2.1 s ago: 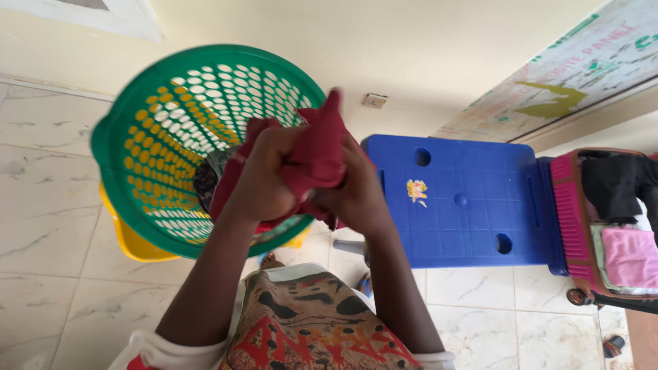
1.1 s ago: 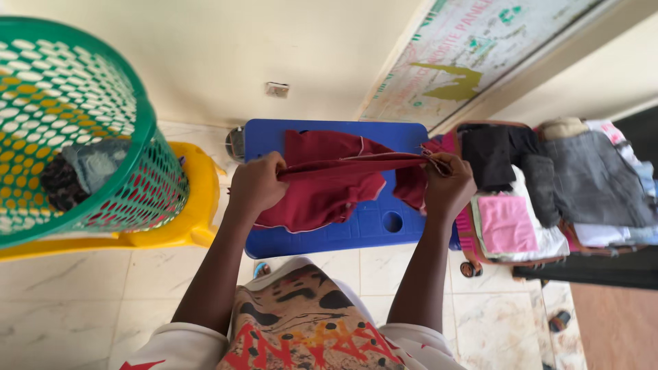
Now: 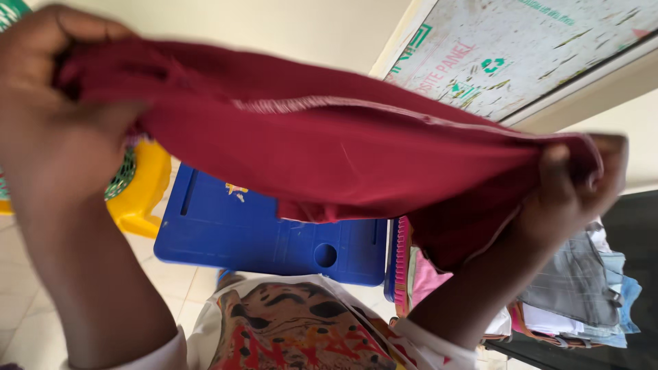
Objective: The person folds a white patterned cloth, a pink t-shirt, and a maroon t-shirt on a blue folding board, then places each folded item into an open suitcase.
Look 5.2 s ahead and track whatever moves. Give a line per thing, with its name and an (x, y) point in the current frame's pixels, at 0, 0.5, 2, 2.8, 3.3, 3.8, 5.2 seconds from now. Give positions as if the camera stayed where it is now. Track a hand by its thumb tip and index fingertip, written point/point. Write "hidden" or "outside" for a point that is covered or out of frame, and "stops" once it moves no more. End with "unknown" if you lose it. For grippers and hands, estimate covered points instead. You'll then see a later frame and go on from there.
maroon t-shirt: (334, 144) (376, 80) (298, 181) (290, 193) (290, 187) (283, 185) (289, 176)
right hand: (538, 148)/(554, 154) (549, 93)/(560, 94) (369, 225)/(384, 209) (373, 267)/(374, 254) (388, 217)/(388, 208) (345, 251)/(374, 242) (354, 168)/(355, 164)

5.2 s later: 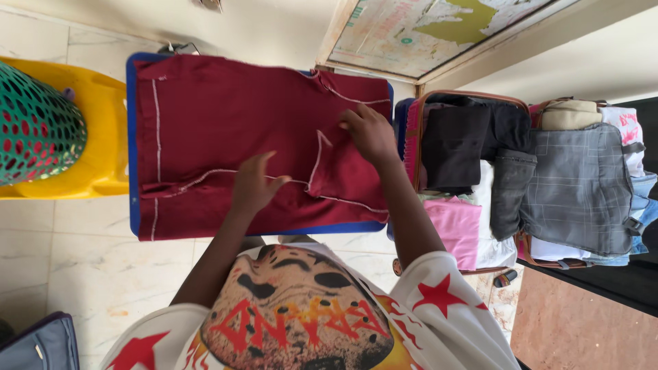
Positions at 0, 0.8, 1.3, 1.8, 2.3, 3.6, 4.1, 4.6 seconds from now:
maroon t-shirt: (262, 146) (275, 155) (266, 150) (263, 154) (265, 156) (261, 149) stops
left hand: (289, 180)/(270, 154) (322, 189)/(327, 174) (313, 225)/(323, 209) (314, 237)/(319, 223) (327, 238)/(327, 234) (181, 205)/(171, 191) (208, 137)/(203, 112) (189, 72)/(185, 58)
right hand: (345, 129)/(346, 122) (402, 184)/(391, 172) (384, 209)/(383, 202) (381, 234)/(389, 215) (379, 231)/(381, 222) (333, 195)/(334, 177) (317, 148)/(316, 119) (318, 95)/(309, 72)

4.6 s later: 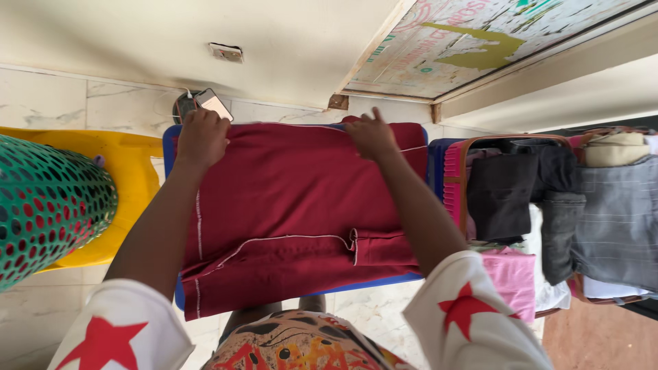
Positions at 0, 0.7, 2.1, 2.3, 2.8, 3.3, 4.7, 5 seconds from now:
maroon t-shirt: (300, 211) (306, 225) (305, 244) (307, 250) (315, 251) (298, 242) (304, 241) (295, 238)
left hand: (227, 139)/(222, 127) (210, 181)/(213, 176) (396, 262)/(406, 240) (401, 254)/(403, 244) (409, 267)/(417, 262) (363, 208)/(358, 210) (194, 243)/(165, 239) (210, 274)/(176, 275)
right hand: (357, 150)/(347, 127) (429, 173)/(431, 176) (398, 255)/(399, 255) (411, 266)/(419, 251) (432, 263)/(430, 257) (413, 213)/(415, 206) (343, 229)/(353, 207) (202, 252)/(206, 215)

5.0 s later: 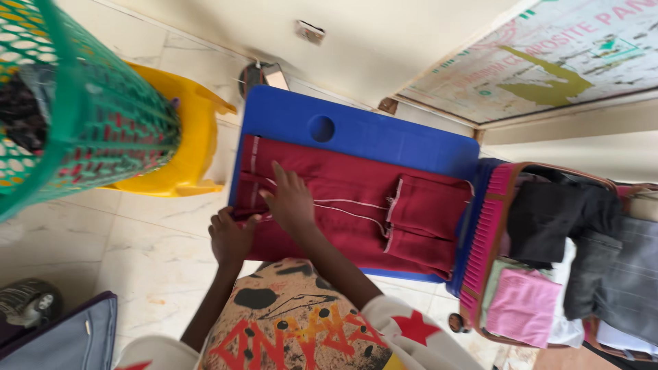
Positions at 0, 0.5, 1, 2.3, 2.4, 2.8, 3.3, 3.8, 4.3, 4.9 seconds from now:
maroon t-shirt: (344, 209) (348, 209) (381, 212) (398, 218) (398, 218) (403, 214) (385, 216) (375, 214) (370, 212) (373, 216)
left hand: (260, 219)/(230, 211) (255, 228)/(236, 224) (340, 249)/(329, 233) (350, 191)/(374, 176) (335, 173)/(359, 171) (334, 168)/(353, 168) (406, 173)/(400, 167) (390, 178)/(384, 162) (358, 162)/(353, 152) (434, 177)/(423, 169)
right hand: (265, 193)/(279, 161) (251, 149)/(253, 141) (359, 165)/(360, 146) (297, 264)/(335, 236) (299, 264)/(334, 238) (322, 264)/(334, 242) (392, 286)/(384, 268) (401, 271)/(405, 267) (400, 265)/(409, 266) (363, 267)/(373, 275)

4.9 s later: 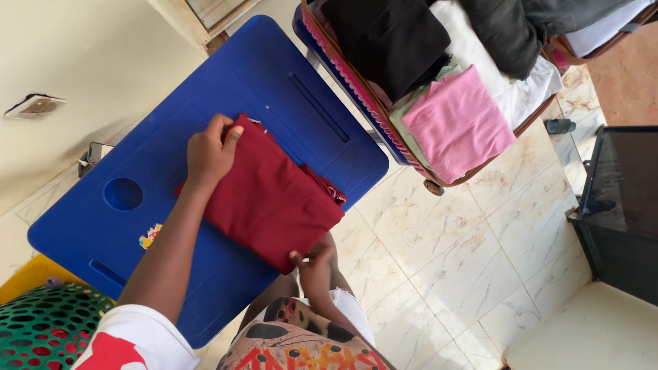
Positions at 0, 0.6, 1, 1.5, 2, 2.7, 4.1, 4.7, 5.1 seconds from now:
maroon t-shirt: (265, 195) (262, 191) (252, 187) (252, 187) (257, 194) (269, 197) (262, 179) (251, 172) (239, 193)
left hand: (242, 122)/(232, 123) (222, 152)/(207, 142) (253, 191)/(240, 154) (280, 276)/(278, 238) (276, 270)/(272, 247) (221, 234)/(223, 225) (317, 246)/(301, 218) (283, 152)/(233, 141) (161, 227)/(160, 220)
right hand: (297, 247)/(319, 236) (290, 247)/(306, 230) (284, 248)/(291, 212) (328, 217)/(301, 211) (319, 215)/(304, 213) (284, 182)/(272, 160) (324, 193)/(320, 181) (305, 216)/(303, 193) (286, 201)/(301, 174)

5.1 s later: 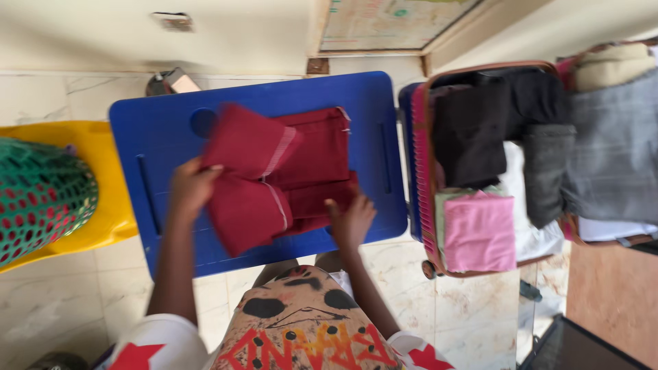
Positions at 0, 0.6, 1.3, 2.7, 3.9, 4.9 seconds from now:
maroon t-shirt: (280, 177) (260, 185) (283, 181) (286, 179) (292, 174) (297, 164)
left hand: (221, 167)/(220, 161) (186, 225)/(164, 202) (213, 142)/(204, 131) (237, 125)/(229, 116) (185, 142)/(180, 133) (194, 145)/(207, 135)
right hand: (324, 202)/(347, 189) (347, 196)/(366, 189) (253, 227)/(269, 220) (237, 249)/(254, 216) (225, 271)/(222, 231) (253, 243)/(244, 226)

